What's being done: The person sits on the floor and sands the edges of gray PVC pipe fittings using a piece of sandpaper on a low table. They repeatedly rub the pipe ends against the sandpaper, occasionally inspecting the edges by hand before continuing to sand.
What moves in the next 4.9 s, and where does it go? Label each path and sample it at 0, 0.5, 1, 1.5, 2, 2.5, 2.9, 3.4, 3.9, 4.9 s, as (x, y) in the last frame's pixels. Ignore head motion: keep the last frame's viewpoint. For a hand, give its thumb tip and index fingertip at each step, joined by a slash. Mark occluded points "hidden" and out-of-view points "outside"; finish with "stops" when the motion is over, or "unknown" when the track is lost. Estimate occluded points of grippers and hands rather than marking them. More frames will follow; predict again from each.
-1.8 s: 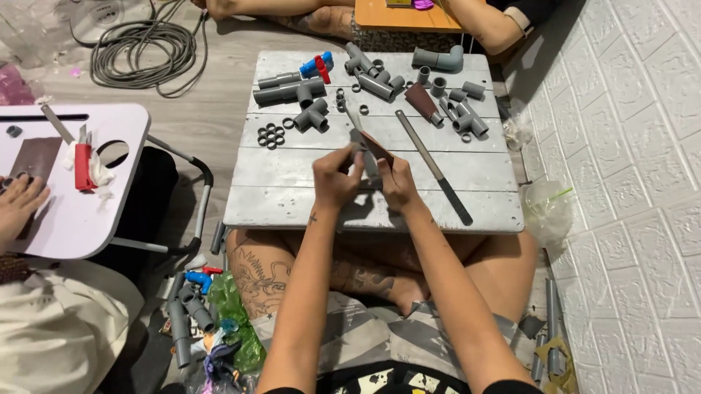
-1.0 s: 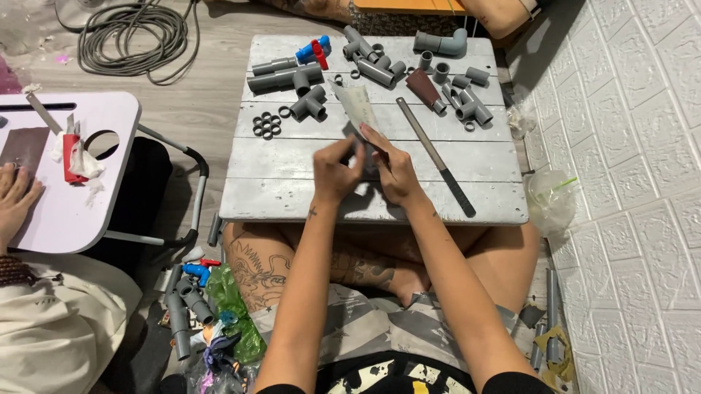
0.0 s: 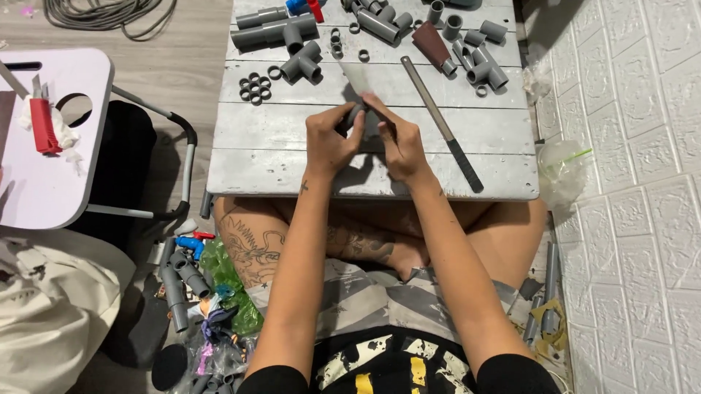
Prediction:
short gray PVC pipe with angled end: (353, 116) (361, 127) (335, 121) (397, 134) (411, 124) (411, 128) (407, 138) (409, 149) (397, 131) (394, 123)
large maroon sandpaper sheet: (363, 90) (361, 80) (375, 140) (359, 139) (367, 133) (367, 136) (374, 149) (379, 146) stops
left hand: (361, 111)/(357, 109) (373, 125)/(366, 128) (338, 124)/(338, 106) (360, 157)/(345, 114) (384, 159)/(355, 135) (388, 157)/(353, 135) (382, 169)/(371, 136) (391, 175)/(365, 133) (394, 176)/(368, 137) (389, 178)/(361, 137)
right hand: (379, 122)/(361, 96) (374, 122)/(359, 94) (404, 113)/(425, 78) (398, 142)/(390, 128) (398, 140)/(412, 100) (400, 147)/(406, 135) (397, 156)/(401, 147) (397, 171)/(405, 160) (394, 151)/(398, 145) (388, 142)/(394, 139)

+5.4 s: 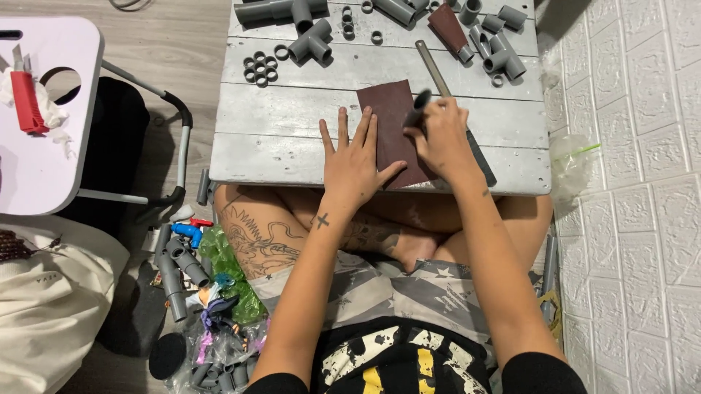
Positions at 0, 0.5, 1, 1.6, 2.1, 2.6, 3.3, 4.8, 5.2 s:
short gray PVC pipe with angled end: (417, 109) (413, 100) (406, 136) (401, 55) (401, 55) (402, 56) (402, 64) (401, 70) (398, 70)
left hand: (406, 162)/(372, 118) (386, 148)/(364, 108) (367, 143)/(382, 104) (402, 52)/(416, 57) (404, 45)/(403, 64) (402, 45)/(405, 69) (401, 56)/(407, 70) (406, 72)/(413, 60) (404, 72)/(410, 58)
right hand: (406, 131)/(416, 127) (404, 107)/(399, 121) (422, 140)/(390, 162) (435, 51)/(437, 33) (413, 56)/(411, 56) (413, 64)/(414, 66) (415, 63)/(411, 62) (422, 54)/(419, 64) (432, 54)/(420, 61)

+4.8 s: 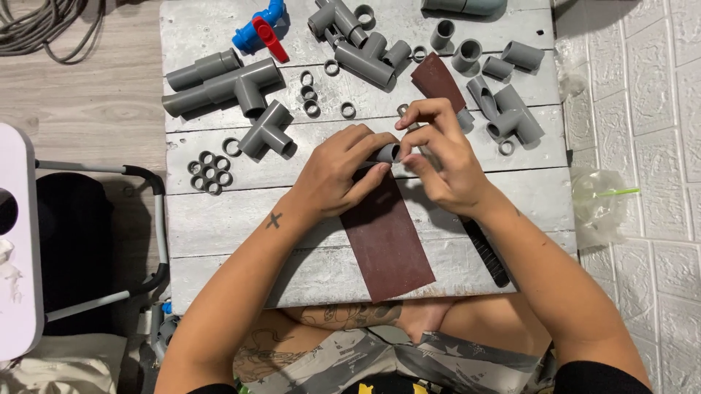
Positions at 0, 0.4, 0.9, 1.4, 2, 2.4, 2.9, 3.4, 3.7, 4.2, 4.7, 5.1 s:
short gray PVC pipe with angled end: (379, 154) (375, 158) (377, 156) (369, 151) (370, 153) (370, 148) (367, 149) (364, 146) (357, 143) (326, 136) (326, 132) (333, 139)
small curled maroon sandpaper piece: (437, 81) (437, 81) (437, 81) (437, 81) (437, 81) (437, 81) (430, 93) (421, 97) (446, 78) (384, 115) (393, 136) (375, 143)
left hand: (386, 160)/(396, 135) (383, 163)/(391, 136) (383, 161)/(390, 134) (377, 158)/(382, 128) (379, 158)/(385, 132) (377, 159)/(382, 136) (375, 160)/(378, 140) (372, 156)/(376, 139) (369, 154)/(370, 134) (375, 143)/(361, 101) (369, 131)/(359, 131) (365, 139)/(366, 133)
right hand: (404, 151)/(403, 153) (418, 160)/(403, 150) (394, 157)/(396, 159) (387, 158)/(385, 151) (391, 165)/(380, 148) (428, 108)/(428, 92) (440, 96)/(444, 88) (437, 94)/(442, 93) (469, 71)/(471, 69) (398, 143)/(406, 141) (399, 139)/(408, 129) (390, 138)/(393, 115)

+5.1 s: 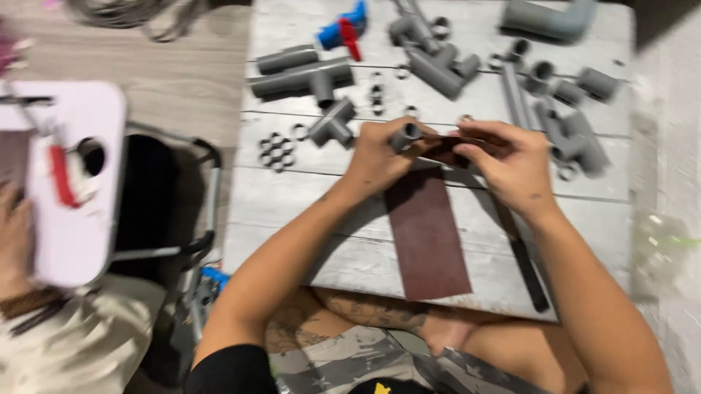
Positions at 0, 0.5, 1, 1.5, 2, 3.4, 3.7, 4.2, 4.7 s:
short gray PVC pipe with angled end: (403, 138) (392, 136) (395, 126) (395, 127) (393, 129) (358, 178) (369, 206) (389, 222) (381, 218)
small curled maroon sandpaper piece: (441, 148) (442, 145) (449, 141) (456, 134) (457, 130) (418, 228) (424, 232) (408, 242) (398, 234)
left hand: (434, 142)/(437, 136) (430, 144)/(431, 126) (423, 126)/(433, 118) (422, 126)/(437, 114) (426, 123)/(436, 116) (395, 209)/(399, 194) (406, 220)/(400, 188) (395, 229)/(394, 215) (389, 216)/(389, 214)
right hand: (456, 146)/(462, 124) (466, 142)/(465, 131) (460, 141)/(456, 127) (473, 126)/(484, 118) (482, 117)/(494, 118) (418, 221)/(410, 190) (447, 214)/(436, 208) (432, 234)/(411, 195) (419, 235)/(393, 201)

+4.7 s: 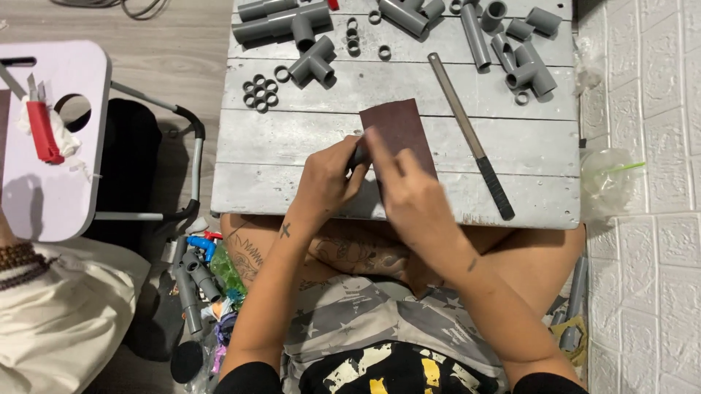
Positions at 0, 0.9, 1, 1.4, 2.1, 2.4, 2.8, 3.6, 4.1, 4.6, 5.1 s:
short gray PVC pipe with angled end: (358, 155) (354, 160) (349, 163) (293, 171) (271, 176) (280, 178) (279, 171) (285, 172) (278, 167) (277, 178) (284, 251)
small curled maroon sandpaper piece: (372, 142) (393, 140) (372, 150) (316, 162) (296, 162) (297, 160) (297, 159) (299, 157) (299, 163) (297, 153) (450, 73)
left hand: (365, 156)/(365, 150) (359, 161)/(373, 148) (352, 170)/(356, 148) (307, 172)/(304, 155) (292, 178)/(288, 160) (298, 181)/(293, 164) (297, 176)/(294, 159) (299, 181)/(297, 165) (294, 175)/(291, 160) (297, 184)/(296, 169) (315, 274)/(326, 235)
right hand: (393, 169)/(368, 131) (402, 164)/(400, 122) (382, 173)/(378, 133) (332, 185)/(319, 147) (316, 187)/(295, 145) (314, 186)/(296, 141) (316, 186)/(298, 142) (316, 183)/(298, 142) (321, 194)/(301, 150) (317, 177)/(297, 137) (457, 97)/(452, 53)

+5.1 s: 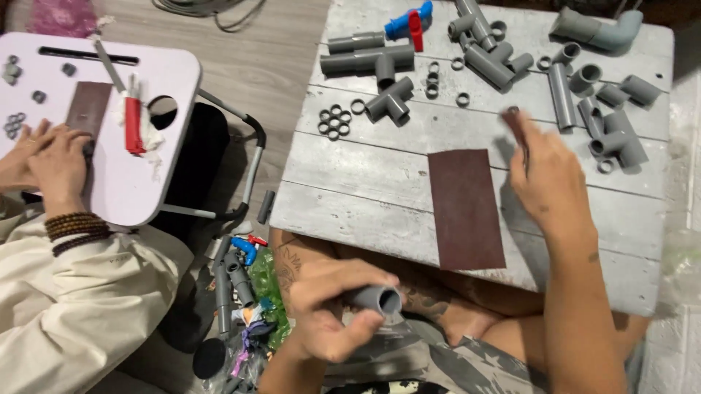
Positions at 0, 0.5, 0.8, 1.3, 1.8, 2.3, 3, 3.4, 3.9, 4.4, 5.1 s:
short gray PVC pipe with angled end: (372, 299) (458, 233) (490, 238) (491, 239) (484, 214) (482, 210) (474, 186) (463, 185) (475, 183) stops
small curled maroon sandpaper piece: (515, 129) (539, 106) stops
left hand: (379, 319)/(394, 279) (437, 227)/(426, 205) (457, 231)/(450, 225) (444, 226)/(446, 223) (326, 182)/(324, 149) (473, 251)/(446, 196) (473, 255)/(445, 197) (457, 240)/(441, 190) (358, 209)/(366, 230) (200, 248)/(205, 194) (189, 272)/(204, 163)
right hand: (520, 153)/(521, 111) (445, 254)/(461, 221) (475, 240)/(487, 228) (471, 242)/(482, 232) (473, 216)/(479, 200) (464, 215)/(470, 204) (457, 196)/(464, 184) (453, 201)/(478, 156) (411, 254)/(389, 220) (240, 258)/(197, 208) (319, 339)/(299, 302)

